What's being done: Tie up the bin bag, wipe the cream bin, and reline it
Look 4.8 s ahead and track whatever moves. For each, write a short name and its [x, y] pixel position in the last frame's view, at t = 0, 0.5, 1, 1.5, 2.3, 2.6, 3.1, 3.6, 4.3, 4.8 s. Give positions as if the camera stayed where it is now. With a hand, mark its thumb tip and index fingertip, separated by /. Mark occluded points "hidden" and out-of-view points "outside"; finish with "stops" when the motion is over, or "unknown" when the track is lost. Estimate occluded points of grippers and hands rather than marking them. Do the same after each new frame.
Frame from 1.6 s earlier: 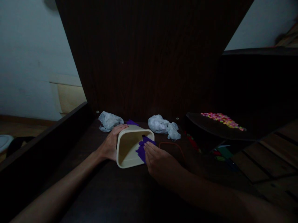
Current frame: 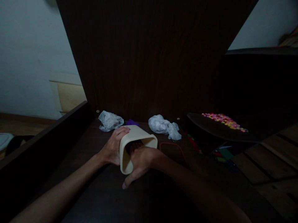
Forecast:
purple wiping cloth: hidden hidden hidden [130, 150] [125, 161] [126, 161] [136, 158] [135, 155] [134, 150] [139, 159]
left hand: [132, 162]/[129, 133] [130, 164]/[125, 132] [130, 160]/[124, 133] [127, 151]/[123, 131] [125, 160]/[124, 133] [125, 163]/[125, 134] [128, 163]/[127, 134] [128, 165]/[126, 134] [128, 161]/[127, 134] [129, 166]/[129, 134]
right hand: [124, 189]/[129, 156] [120, 186]/[124, 150] [112, 192]/[122, 163] [111, 189]/[118, 163] [118, 183]/[116, 163] [120, 192]/[117, 166] [126, 218]/[129, 162] unknown

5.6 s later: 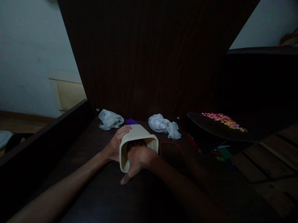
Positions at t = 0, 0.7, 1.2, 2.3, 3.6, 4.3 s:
purple wiping cloth: [137, 153] [136, 149] [133, 161] [133, 150] [139, 148] [140, 152]
left hand: [132, 163]/[130, 133] [131, 158]/[129, 133] [130, 160]/[129, 133] [133, 151]/[127, 130] [128, 157]/[124, 126] [130, 160]/[128, 129]
right hand: [124, 188]/[129, 159] [122, 200]/[122, 151] [126, 206]/[122, 170] [121, 162]/[121, 150] [138, 160]/[137, 159] [140, 165]/[138, 155]

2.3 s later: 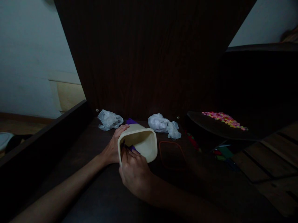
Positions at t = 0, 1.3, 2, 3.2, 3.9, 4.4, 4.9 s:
purple wiping cloth: [132, 150] [139, 148] [139, 152] [133, 158] [128, 153] hidden hidden
left hand: [132, 151]/[126, 130] [127, 157]/[123, 126] [129, 160]/[127, 129] [131, 164]/[129, 130] [129, 160]/[127, 129] [132, 163]/[131, 134] [133, 164]/[130, 134]
right hand: [120, 162]/[120, 151] [138, 160]/[137, 159] [140, 165]/[137, 155] [131, 199]/[127, 163] [115, 200]/[120, 155] [111, 194]/[121, 155] [108, 187]/[124, 157]

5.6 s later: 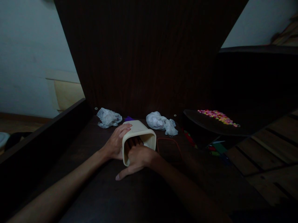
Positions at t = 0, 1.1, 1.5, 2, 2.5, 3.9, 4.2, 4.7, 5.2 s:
cream plastic bin: [138, 141] [138, 140] [137, 140] [135, 140] [138, 141] [135, 140] [136, 140] [137, 134] [132, 139]
purple wiping cloth: hidden [138, 142] [136, 146] [132, 152] [136, 143] [134, 153] [136, 147] [139, 139] [140, 143]
left hand: [133, 157]/[131, 130] [134, 156]/[131, 129] [134, 157]/[130, 128] [131, 159]/[128, 127] [132, 156]/[131, 128] [131, 157]/[129, 125] [131, 154]/[128, 125] [128, 143]/[125, 121] [127, 157]/[125, 122]
right hand: [115, 183]/[126, 153] [128, 183]/[128, 152] [121, 183]/[128, 157] [133, 211]/[123, 155] [128, 176]/[128, 148] [132, 198]/[127, 155] [132, 167]/[131, 148] [138, 147]/[135, 143] [143, 149]/[142, 152]

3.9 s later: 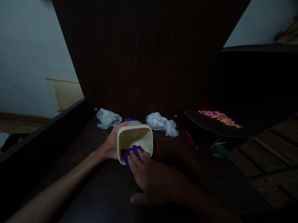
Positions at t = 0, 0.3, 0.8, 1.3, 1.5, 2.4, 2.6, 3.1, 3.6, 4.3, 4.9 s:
cream plastic bin: [135, 142] [135, 141] [137, 135] [131, 140] [132, 141] [132, 140] [133, 139] [133, 140] [132, 142] [135, 142] [135, 141]
purple wiping cloth: [133, 155] [135, 149] [139, 140] [140, 145] [140, 144] [133, 153] [128, 152] hidden hidden [140, 153] hidden
left hand: [130, 159]/[128, 127] [131, 157]/[127, 126] [127, 144]/[124, 123] [126, 159]/[125, 124] [126, 155]/[125, 124] [127, 153]/[124, 126] [128, 153]/[125, 126] [129, 154]/[126, 128] [128, 158]/[127, 129] [130, 156]/[128, 128] [131, 157]/[129, 129]
right hand: [131, 203]/[126, 158] [131, 170]/[130, 150] [138, 149]/[134, 144] [142, 151]/[141, 153] [144, 152]/[146, 155] [136, 176]/[131, 155] [129, 188]/[123, 153] [114, 177]/[121, 151] [114, 176]/[124, 142] [135, 194]/[137, 154] [114, 182]/[121, 156]

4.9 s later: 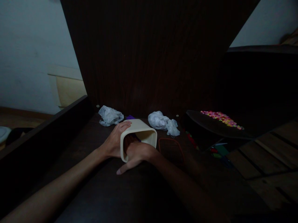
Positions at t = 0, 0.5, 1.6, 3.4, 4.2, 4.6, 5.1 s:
purple wiping cloth: hidden hidden hidden hidden [137, 150] [133, 144] [134, 146]
right hand: [116, 178]/[122, 153] [118, 179]/[129, 140] [111, 170]/[125, 141] [126, 152]/[128, 149] [135, 207]/[132, 152] [133, 179]/[130, 158] unknown

